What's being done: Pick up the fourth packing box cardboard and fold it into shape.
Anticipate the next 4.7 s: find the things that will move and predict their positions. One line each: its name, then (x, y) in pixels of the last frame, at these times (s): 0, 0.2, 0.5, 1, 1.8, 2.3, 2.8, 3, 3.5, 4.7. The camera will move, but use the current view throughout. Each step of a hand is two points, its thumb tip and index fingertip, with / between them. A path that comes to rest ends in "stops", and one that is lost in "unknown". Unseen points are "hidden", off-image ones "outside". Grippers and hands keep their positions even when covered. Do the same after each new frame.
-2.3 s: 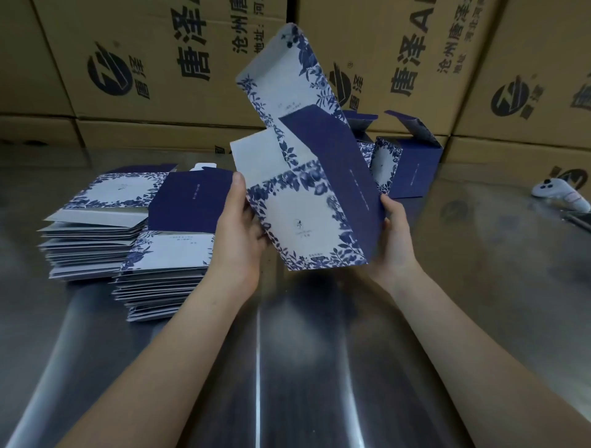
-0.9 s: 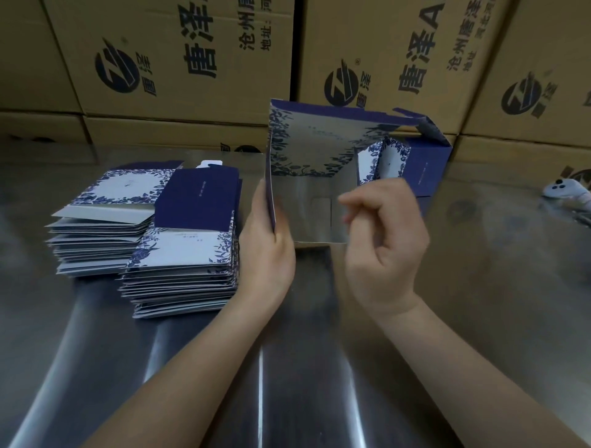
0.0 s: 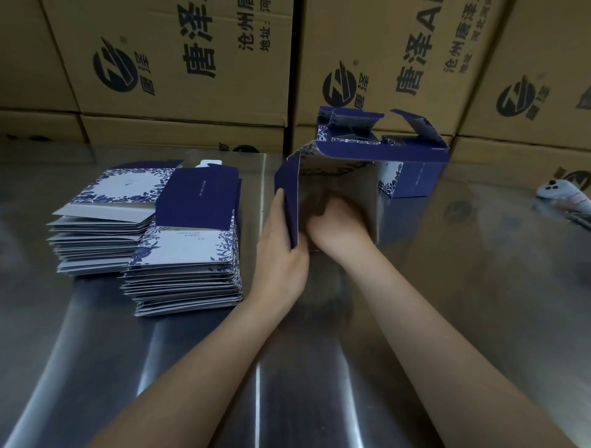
navy and white floral packing box: (328, 189) (327, 189) (330, 191) (325, 200) (328, 200) (328, 199) (328, 199) (330, 194) (317, 193) (324, 204)
left hand: (294, 232)/(281, 185) (291, 237)/(280, 187) (285, 237)/(280, 189) (289, 238)/(278, 188) (287, 237)/(277, 186) (291, 234)/(277, 187) (283, 237)/(277, 185) (291, 223)/(269, 177) (284, 207)/(252, 165) (307, 200)/(287, 155)
right hand: (309, 211)/(307, 211) (300, 218)/(305, 221) (291, 229)/(299, 233) (290, 224)/(290, 232) (292, 232)/(300, 226) (291, 220)/(291, 223) (278, 231)/(272, 224) (280, 212)/(276, 222) (335, 169)/(303, 142) (361, 181)/(355, 152)

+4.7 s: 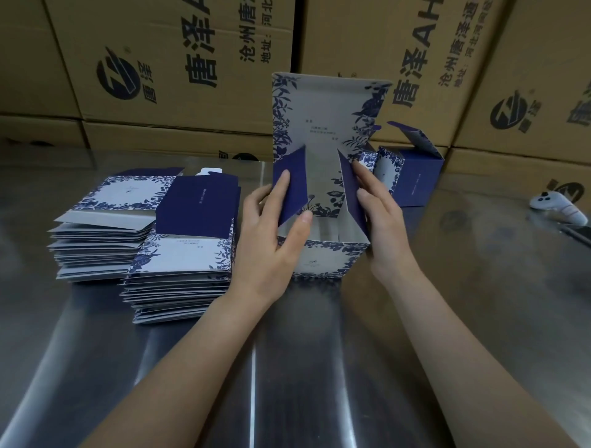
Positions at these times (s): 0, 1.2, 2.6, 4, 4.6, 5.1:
navy and white floral packing box: (321, 214) (319, 231) (316, 235) stops
left hand: (305, 211)/(286, 167) (284, 219)/(290, 182) (262, 199)/(277, 179) (299, 217)/(279, 179) (304, 216)/(278, 174) (303, 220)/(277, 178)
right hand: (358, 192)/(352, 164) (351, 197)/(369, 154) (358, 191)/(347, 183) (336, 220)/(333, 198) stops

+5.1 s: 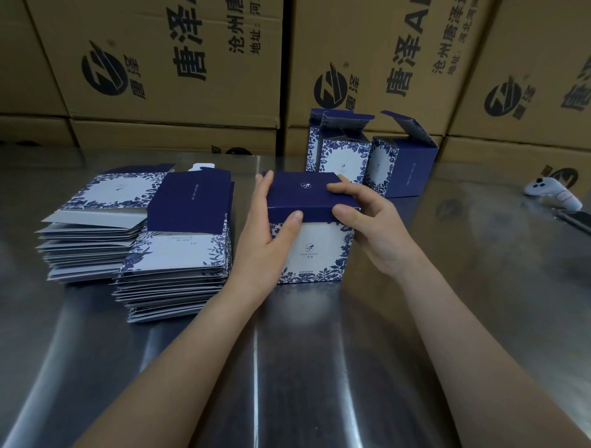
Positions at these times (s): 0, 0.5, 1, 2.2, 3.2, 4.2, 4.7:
left hand: (297, 213)/(269, 171) (307, 211)/(271, 162) (303, 213)/(275, 177) (286, 211)/(283, 186) (273, 210)/(280, 204) (273, 209)/(280, 203) (296, 207)/(296, 202)
right hand: (332, 211)/(327, 189) (330, 211)/(325, 190) (329, 202)/(327, 180) (342, 212)/(337, 193) (342, 207)/(341, 198) (343, 206)/(339, 201) (327, 208)/(328, 199)

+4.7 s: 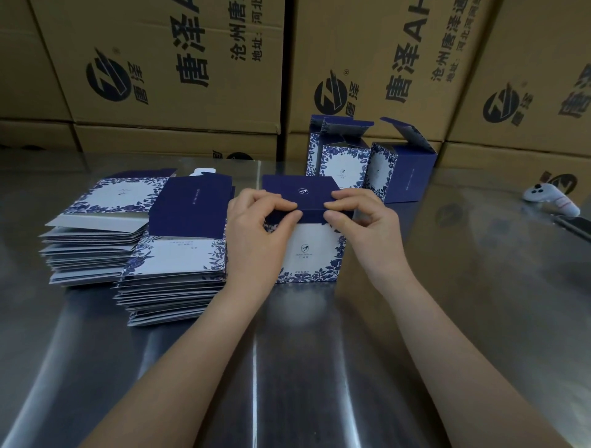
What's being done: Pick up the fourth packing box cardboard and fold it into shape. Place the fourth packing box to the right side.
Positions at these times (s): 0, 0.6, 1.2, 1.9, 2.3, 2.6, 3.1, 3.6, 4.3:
navy and white floral packing box: (303, 229) (304, 228) (304, 227) (306, 227) (306, 227) (306, 227) (308, 223) (320, 217) (376, 198)
left hand: (296, 212)/(296, 207) (303, 206)/(305, 203) (282, 212)/(286, 203) (274, 209)/(277, 194) (271, 209)/(277, 199) (272, 211)/(276, 198) (269, 216)/(273, 192) (289, 251)/(287, 220) (365, 301)/(376, 303)
right hand: (326, 214)/(327, 205) (308, 211)/(312, 199) (324, 208)/(325, 198) (338, 208)/(336, 198) (339, 208)/(339, 198) (342, 210)/(339, 199) (339, 209)/(337, 200) (346, 209)/(346, 199) (392, 183)/(394, 183)

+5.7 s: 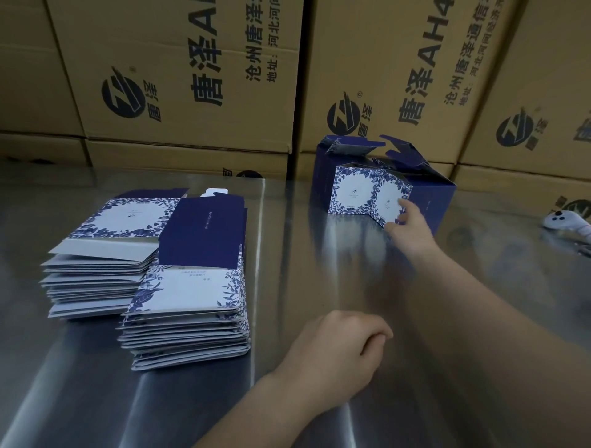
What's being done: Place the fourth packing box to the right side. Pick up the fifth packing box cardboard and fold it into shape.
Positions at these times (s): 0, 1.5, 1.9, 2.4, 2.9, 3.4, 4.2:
navy and white floral packing box: (413, 199) (425, 201) stops
navy and white floral box cardboard: (180, 232) (190, 237) (208, 239) (246, 242) (268, 247) (254, 274) (327, 231)
left hand: (385, 332)/(395, 330) (241, 270)/(236, 267) (270, 279)/(257, 260) (309, 284)/(301, 277) (348, 278)/(335, 269) (268, 233)/(269, 225) (229, 258)/(215, 249)
right hand: (387, 223)/(398, 199) (331, 278)/(315, 273) (330, 279)/(314, 273) (325, 247)/(303, 250) (314, 266)/(309, 259) (306, 283)/(293, 261) (379, 260)/(370, 239)

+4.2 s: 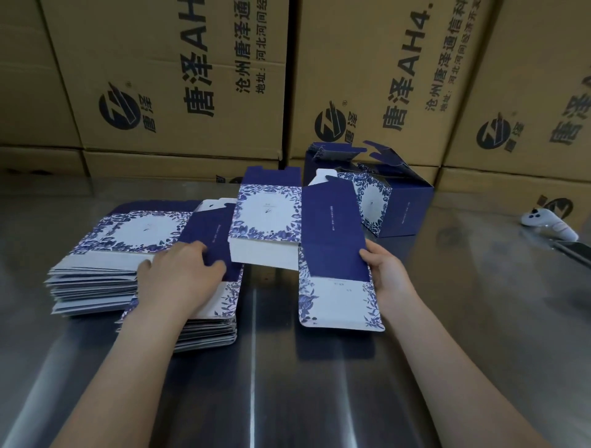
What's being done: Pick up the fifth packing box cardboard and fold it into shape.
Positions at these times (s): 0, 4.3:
navy and white floral box cardboard: (309, 231) (283, 261)
right hand: (358, 257)/(350, 238) (296, 241)/(302, 229)

